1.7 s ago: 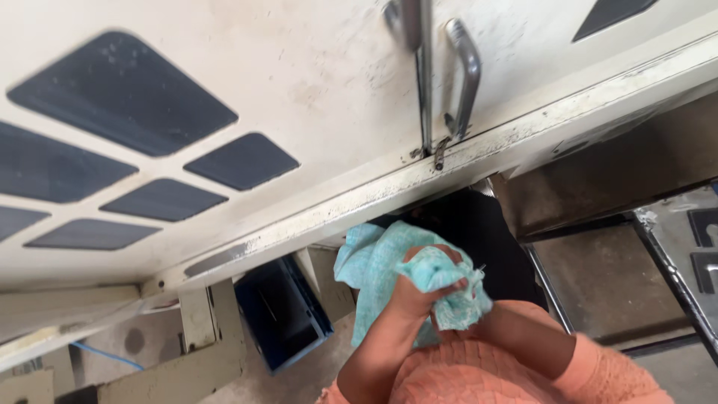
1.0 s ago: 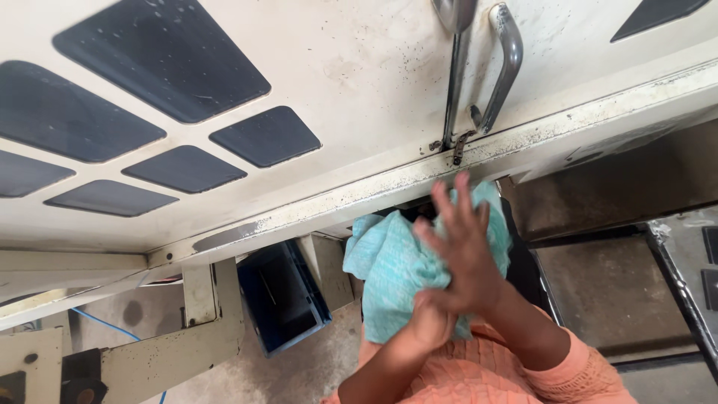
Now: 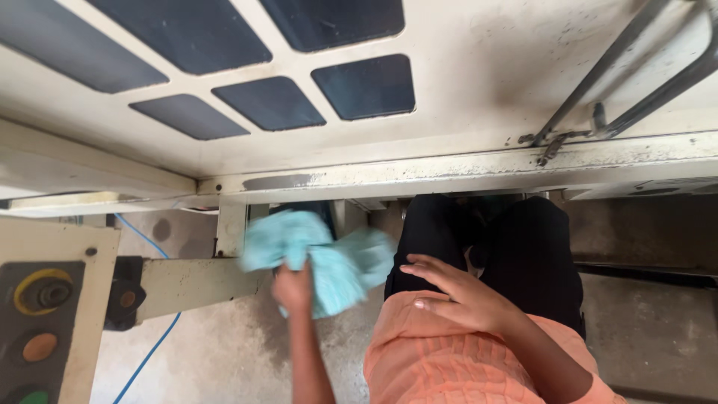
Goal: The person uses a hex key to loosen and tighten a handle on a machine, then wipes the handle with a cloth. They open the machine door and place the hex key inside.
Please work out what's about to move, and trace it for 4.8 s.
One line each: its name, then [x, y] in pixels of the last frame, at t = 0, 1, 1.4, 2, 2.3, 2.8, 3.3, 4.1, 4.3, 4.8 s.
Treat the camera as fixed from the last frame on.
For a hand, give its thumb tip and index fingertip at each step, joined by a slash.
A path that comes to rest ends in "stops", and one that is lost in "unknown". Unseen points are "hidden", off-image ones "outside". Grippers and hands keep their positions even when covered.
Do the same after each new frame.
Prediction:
teal cloth: [314, 260] [321, 203] stops
cream sliding machine door with long handle and warning label: [337, 45] outside outside outside stops
cream sliding machine door with short handle: [668, 79] outside outside outside stops
left hand: [307, 258]/[288, 259] outside outside outside outside outside outside outside outside outside
right hand: [417, 304]/[404, 268] [693, 99]/[630, 101] [680, 97]/[619, 109] [680, 95]/[617, 110] [668, 99]/[609, 114] [661, 108]/[613, 91] [644, 113]/[596, 125] [650, 123]/[597, 132] [650, 123]/[597, 130] [645, 126]/[595, 135]

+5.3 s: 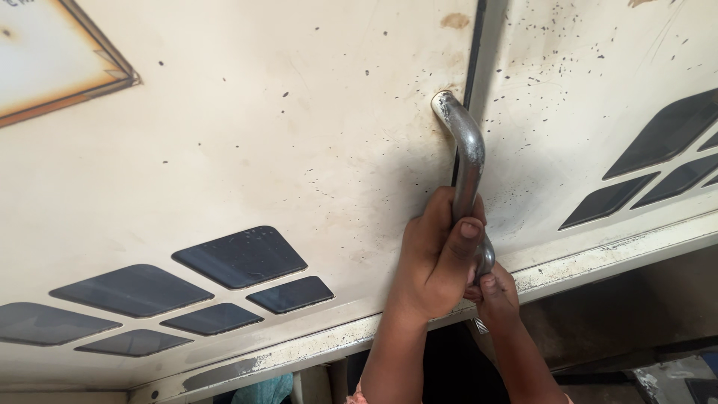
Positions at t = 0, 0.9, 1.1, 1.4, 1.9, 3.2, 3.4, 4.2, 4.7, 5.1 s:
left hand: [472, 219]/[476, 227] [471, 220]/[476, 226] [475, 220]/[477, 227] [478, 219]/[482, 225] [477, 217]/[483, 222] [498, 230]/[479, 228] [499, 234]/[479, 228] [505, 231]/[479, 227] [502, 234]/[479, 228] [502, 239]/[477, 226]
right hand: [494, 278]/[470, 278] [493, 279]/[468, 278] [495, 277]/[470, 270] [499, 277]/[472, 263] [500, 273]/[474, 260] [497, 276]/[469, 254] [496, 276]/[469, 255] [499, 267]/[478, 240] [488, 259]/[478, 238] [486, 269]/[474, 243]

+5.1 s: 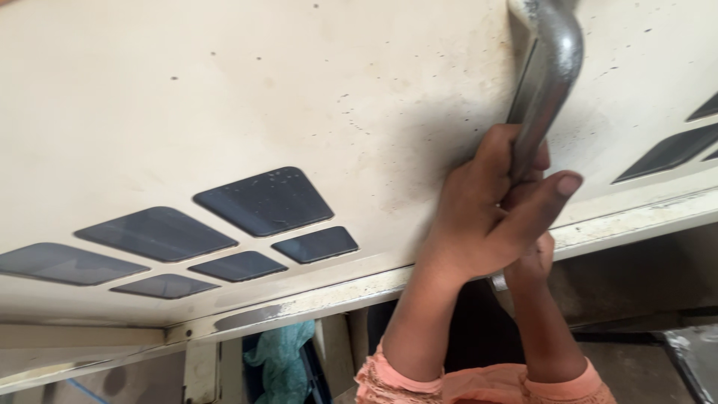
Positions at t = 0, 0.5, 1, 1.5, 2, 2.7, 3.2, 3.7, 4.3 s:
cream sliding machine door with short handle: [644, 103] [644, 103] [631, 119] [597, 141] [611, 145] [615, 136] [620, 136] [625, 140] [621, 142]
left hand: [569, 182]/[536, 167] [560, 182]/[531, 174] [558, 179]/[522, 177] [563, 184]/[532, 167] [563, 197]/[541, 162] [574, 189]/[537, 162] [573, 185]/[537, 162] [558, 179]/[543, 164] [561, 173]/[536, 173]
right hand: [522, 227]/[509, 199] [515, 236]/[502, 215] [505, 227]/[495, 208] [534, 218]/[533, 191] [594, 200]/[575, 162] [563, 213]/[545, 199] [570, 217]/[546, 198] [571, 216]/[559, 178] [525, 221]/[507, 203]

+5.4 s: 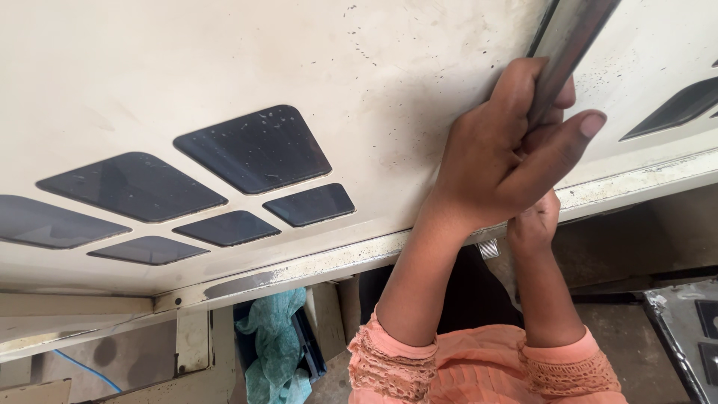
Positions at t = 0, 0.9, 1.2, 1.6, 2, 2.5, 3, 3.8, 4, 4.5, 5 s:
left hand: [591, 124]/[559, 113] [591, 124]/[557, 109] [588, 127]/[554, 115] [587, 126]/[550, 117] [587, 124]/[550, 115] [570, 113]/[551, 105] [562, 111]/[552, 94] [567, 118]/[553, 98] [570, 120]/[552, 98] [576, 122]/[555, 101] [576, 122]/[552, 100]
right hand: [527, 196]/[511, 169] [519, 194]/[506, 177] [520, 196]/[505, 182] [523, 203]/[506, 176] [523, 202]/[504, 178] [521, 197]/[510, 161] [516, 195]/[510, 164] stops

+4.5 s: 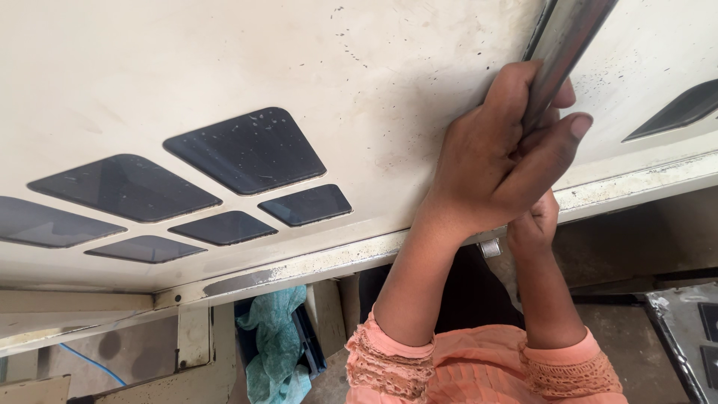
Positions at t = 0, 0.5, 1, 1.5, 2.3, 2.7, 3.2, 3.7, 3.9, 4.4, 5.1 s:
left hand: [577, 123]/[555, 102] [576, 124]/[552, 101] [569, 123]/[549, 104] [570, 125]/[545, 100] [568, 124]/[541, 105] [566, 127]/[541, 104] [571, 128]/[542, 102] [570, 126]/[542, 106] stops
right hand: [515, 195]/[510, 173] [512, 195]/[507, 179] [512, 197]/[508, 170] [514, 195]/[507, 164] [507, 190]/[502, 168] [505, 192]/[500, 172] [492, 199]/[498, 172] [507, 196]/[501, 174] [513, 199]/[500, 174] [514, 197]/[500, 175] [529, 199]/[502, 172]

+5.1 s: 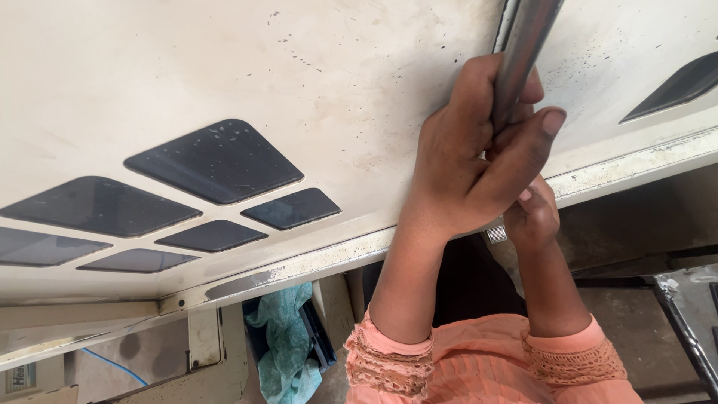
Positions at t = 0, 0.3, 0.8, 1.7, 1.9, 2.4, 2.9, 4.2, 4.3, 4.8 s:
cream sliding machine door with long handle and warning label: [228, 122] [228, 122] [228, 122] [228, 122] [228, 122] [249, 134] [204, 178] outside stops
left hand: [549, 119]/[519, 97] [553, 118]/[522, 95] [554, 120]/[524, 96] [547, 123]/[521, 108] [547, 126]/[521, 108] [551, 127]/[526, 102] [438, 164]/[413, 139] [260, 165]/[256, 147] [268, 126]/[266, 108] [222, 89]/[213, 86]
right hand: [527, 190]/[500, 163] [527, 187]/[499, 157] [528, 188]/[501, 150] [528, 194]/[501, 168] [529, 192]/[501, 167] [530, 183]/[501, 162] [550, 171]/[532, 173] [520, 205]/[518, 199] [522, 211]/[522, 205] [512, 221]/[514, 208]

